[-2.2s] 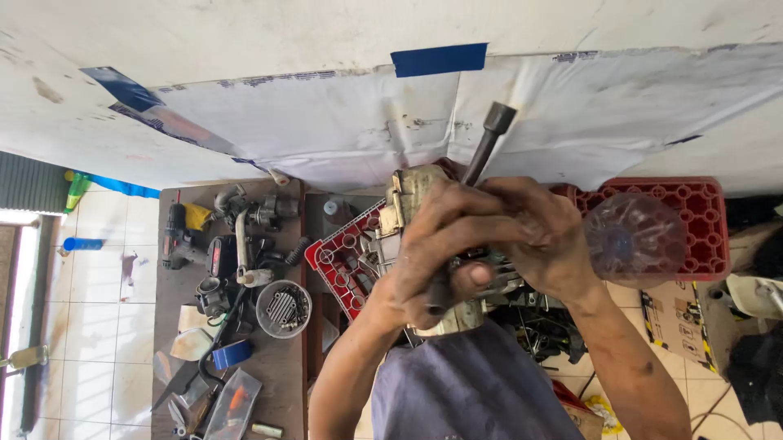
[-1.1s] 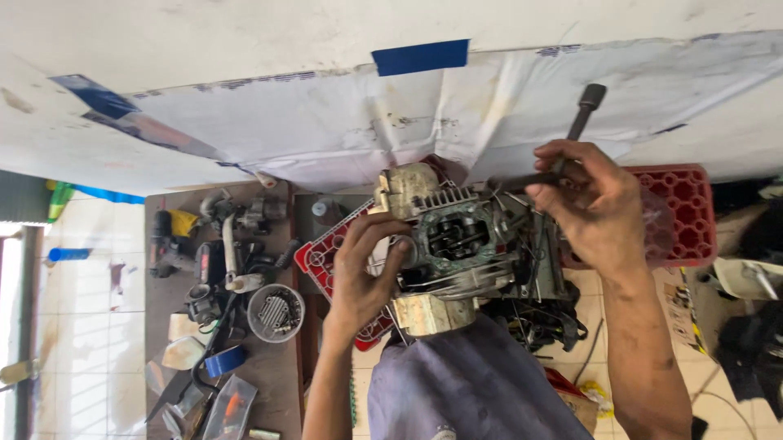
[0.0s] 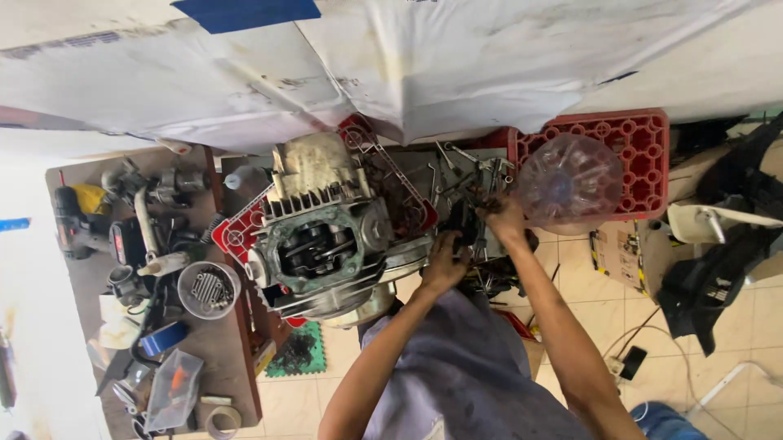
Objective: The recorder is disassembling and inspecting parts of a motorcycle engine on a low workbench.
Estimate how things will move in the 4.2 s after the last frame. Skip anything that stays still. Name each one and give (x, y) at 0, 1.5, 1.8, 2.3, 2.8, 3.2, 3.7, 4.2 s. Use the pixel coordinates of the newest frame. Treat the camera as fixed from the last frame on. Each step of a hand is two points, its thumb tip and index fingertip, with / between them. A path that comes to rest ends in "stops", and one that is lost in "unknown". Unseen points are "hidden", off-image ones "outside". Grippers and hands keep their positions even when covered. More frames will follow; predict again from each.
round metal valve cap: (376, 229) (376, 229) (376, 229) (359, 232) (373, 238) hidden hidden hidden
left hand: (467, 249)/(459, 232) (268, 341)/(260, 338) (235, 287)/(216, 266) (264, 238)/(261, 212) (249, 254)/(245, 233) (241, 279)/(224, 263) (237, 285)/(225, 271) (223, 284)/(217, 262)
right hand: (477, 210)/(485, 203) (369, 250)/(370, 226) (364, 235)/(374, 219) (359, 239)/(363, 216) (378, 244)/(380, 233) (323, 230)/(330, 227) (309, 234)/(310, 227) (361, 232)/(378, 222)

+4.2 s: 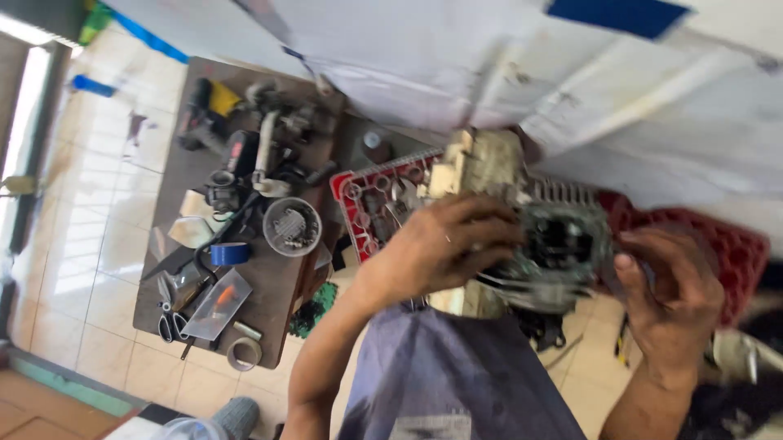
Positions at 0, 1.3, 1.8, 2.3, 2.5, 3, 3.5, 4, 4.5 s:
round metal valve cap: hidden (641, 249) (641, 249) (641, 249) (641, 249) (641, 249) (614, 244) (611, 245) (621, 239)
left hand: (508, 249)/(518, 225) (596, 280)/(619, 258) (558, 279)/(577, 266) (490, 238)/(501, 220) (509, 254)/(523, 232) (494, 255)/(516, 232) (520, 262)/(543, 254) (504, 236)/(515, 219) (567, 259)/(587, 253)
right hand: (619, 247)/(634, 244) (601, 308)/(601, 271) (637, 309)/(637, 286) (711, 301)/(727, 287) (715, 295)/(726, 282) (663, 297)/(662, 278) (609, 264)/(611, 241) (619, 264)/(614, 234) (648, 259)/(642, 232)

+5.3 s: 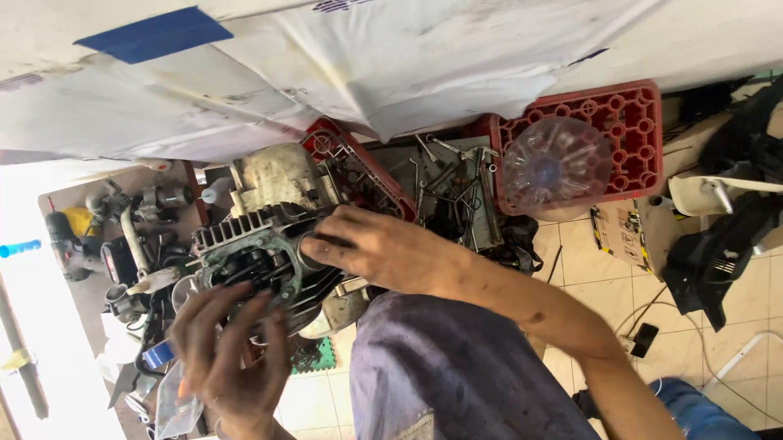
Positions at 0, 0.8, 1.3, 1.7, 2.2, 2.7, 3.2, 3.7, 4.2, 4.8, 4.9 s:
round metal valve cap: (311, 251) (335, 249) (331, 256) (322, 259) (334, 250) (323, 260) (320, 254) (327, 258) (316, 267) (325, 262) (327, 262)
left hand: (267, 303)/(260, 291) (214, 317)/(202, 300) (224, 312)/(210, 292) (226, 308)/(212, 295) (221, 304)/(211, 292) (223, 305)/(211, 291) (215, 309)/(202, 292) (216, 316)/(203, 300) stops
right hand: (350, 249)/(303, 242) (347, 264)/(342, 246) (343, 255)/(336, 233) (342, 270)/(335, 259) (346, 251)/(352, 238) (342, 265)/(332, 249) (336, 259)/(337, 240) (339, 258)/(342, 239) (340, 278)/(327, 261) (332, 260)/(339, 248) (334, 259)/(338, 246)

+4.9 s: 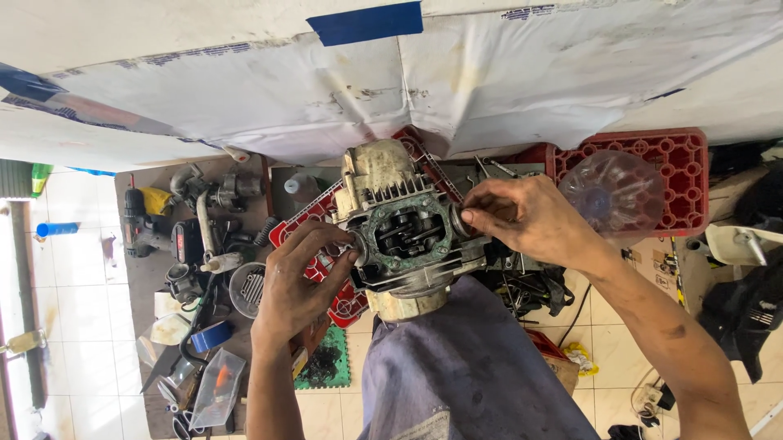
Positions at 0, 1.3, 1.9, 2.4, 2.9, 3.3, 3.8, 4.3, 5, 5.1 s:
round metal valve cap: (461, 221) (223, 336) (200, 336) (242, 336) hidden hidden hidden hidden hidden hidden
left hand: (352, 257)/(348, 239) (250, 354)/(199, 316) (215, 335)/(186, 329) (249, 329)/(234, 330) (231, 269)/(227, 264) (325, 263)/(317, 243) (347, 274)/(345, 247) (349, 268)/(338, 248) (342, 273)/(338, 248) (343, 272)/(337, 247)
right hand: (466, 221)/(465, 213) (249, 330)/(218, 313) (142, 323)/(143, 315) (214, 286)/(209, 278) (263, 229)/(262, 211) (365, 227)/(360, 210) (465, 222)/(464, 201) (464, 222)/(463, 205) (449, 234)/(448, 220) (451, 235)/(449, 220)

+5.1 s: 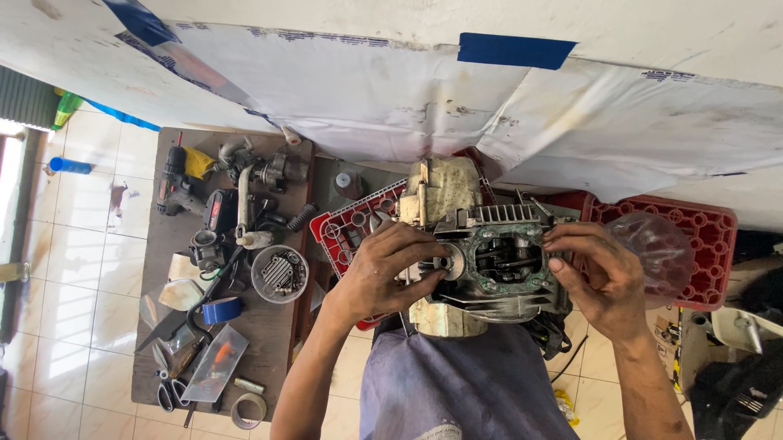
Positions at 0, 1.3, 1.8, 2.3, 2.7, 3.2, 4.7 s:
round metal valve cap: (450, 262) (450, 262) (450, 260) (452, 260) (448, 260) (448, 259) (259, 310)
left hand: (441, 278)/(445, 253) (447, 275)/(438, 249) (461, 259)/(433, 260) (441, 275)/(442, 252) (449, 263)/(433, 258) (443, 272)/(441, 249) (254, 306)/(241, 299)
right hand: (548, 264)/(550, 250) (550, 261)/(551, 246) (550, 261)/(550, 246) (551, 259)/(551, 244) (549, 260)/(549, 245) (549, 259)/(550, 244) (276, 292)/(257, 275)

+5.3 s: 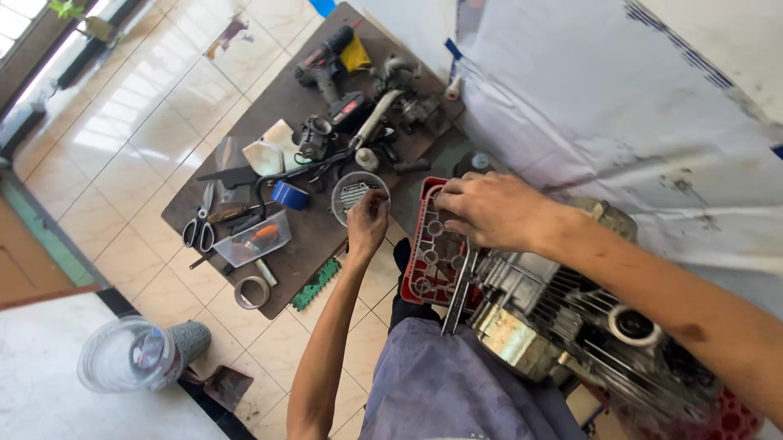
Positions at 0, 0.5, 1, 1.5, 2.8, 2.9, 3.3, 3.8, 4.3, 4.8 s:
left hand: (385, 200)/(385, 194) (577, 288)/(586, 279) (690, 333)/(716, 322) (629, 273)/(632, 261) (645, 262)/(647, 253) (664, 301)/(682, 279) (612, 360)/(718, 293) (590, 361)/(686, 280) (597, 355)/(695, 277) (614, 276)/(636, 245)
right hand: (449, 229)/(435, 203) (730, 351)/(746, 341) (748, 385)/(762, 374) (725, 408)/(728, 386) (716, 435)/(719, 404) outside/(723, 413) (658, 421)/(718, 386) (633, 416)/(712, 361) (642, 417)/(718, 358) (673, 437)/(741, 376)

